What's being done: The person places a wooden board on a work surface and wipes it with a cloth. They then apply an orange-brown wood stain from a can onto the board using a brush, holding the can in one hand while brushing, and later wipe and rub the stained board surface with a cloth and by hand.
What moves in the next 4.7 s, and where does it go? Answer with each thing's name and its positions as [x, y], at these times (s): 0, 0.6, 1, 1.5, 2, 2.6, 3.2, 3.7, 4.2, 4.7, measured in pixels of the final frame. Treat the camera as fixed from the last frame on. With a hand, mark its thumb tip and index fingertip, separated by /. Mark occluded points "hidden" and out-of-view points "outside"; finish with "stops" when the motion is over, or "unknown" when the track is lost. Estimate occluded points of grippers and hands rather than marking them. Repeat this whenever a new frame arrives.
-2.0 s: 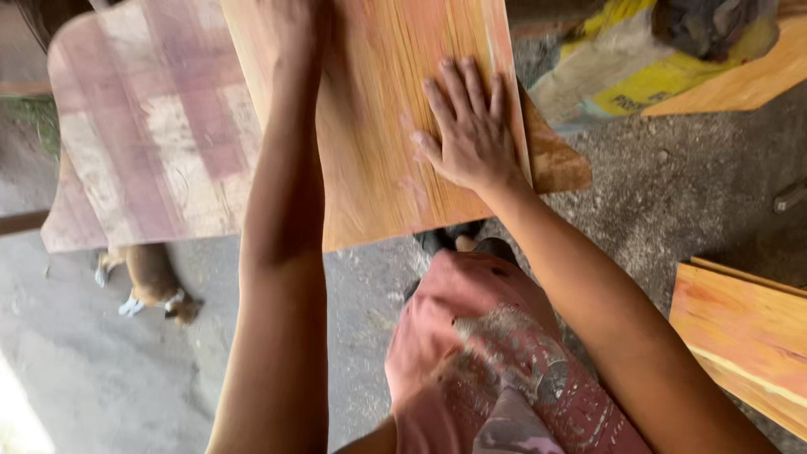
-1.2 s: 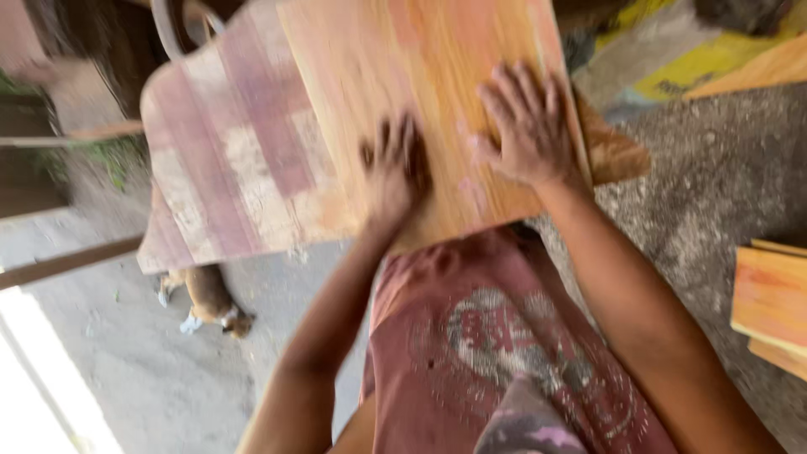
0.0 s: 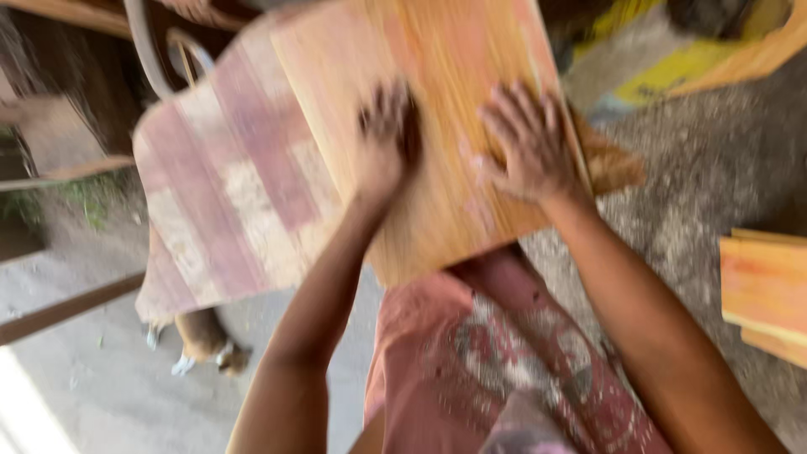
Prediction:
folded piece of sandpaper: [393, 120] [340, 20] [362, 62] [367, 60] [360, 71] [351, 83] [349, 98] [319, 50] [293, 69] [338, 108]

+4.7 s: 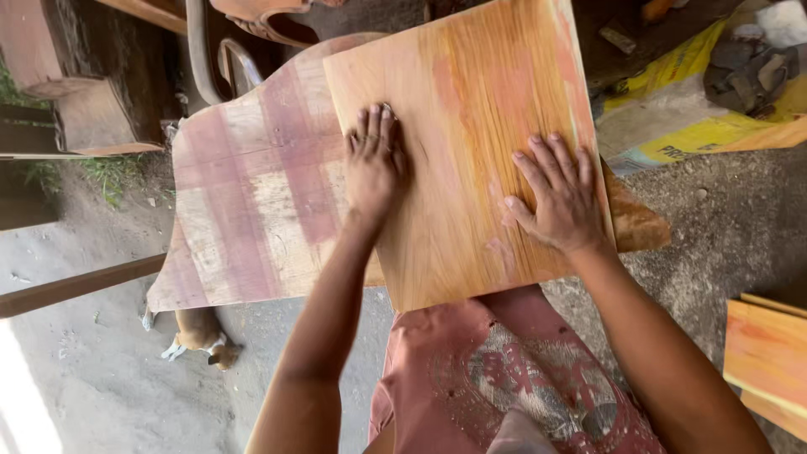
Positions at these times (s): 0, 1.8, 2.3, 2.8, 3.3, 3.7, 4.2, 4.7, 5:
folded piece of sandpaper: [375, 136] hidden [405, 305] [468, 353] [513, 308] [538, 286] [597, 225] [571, 45] [575, 15]
right hand: [508, 200]/[519, 155] [510, 194]/[522, 152] [502, 171]/[514, 133] [526, 260]/[534, 217] [549, 327]/[548, 269] [553, 287]/[552, 277] [570, 237]/[576, 210] [549, 85]/[539, 52] [539, 37]/[542, 3]

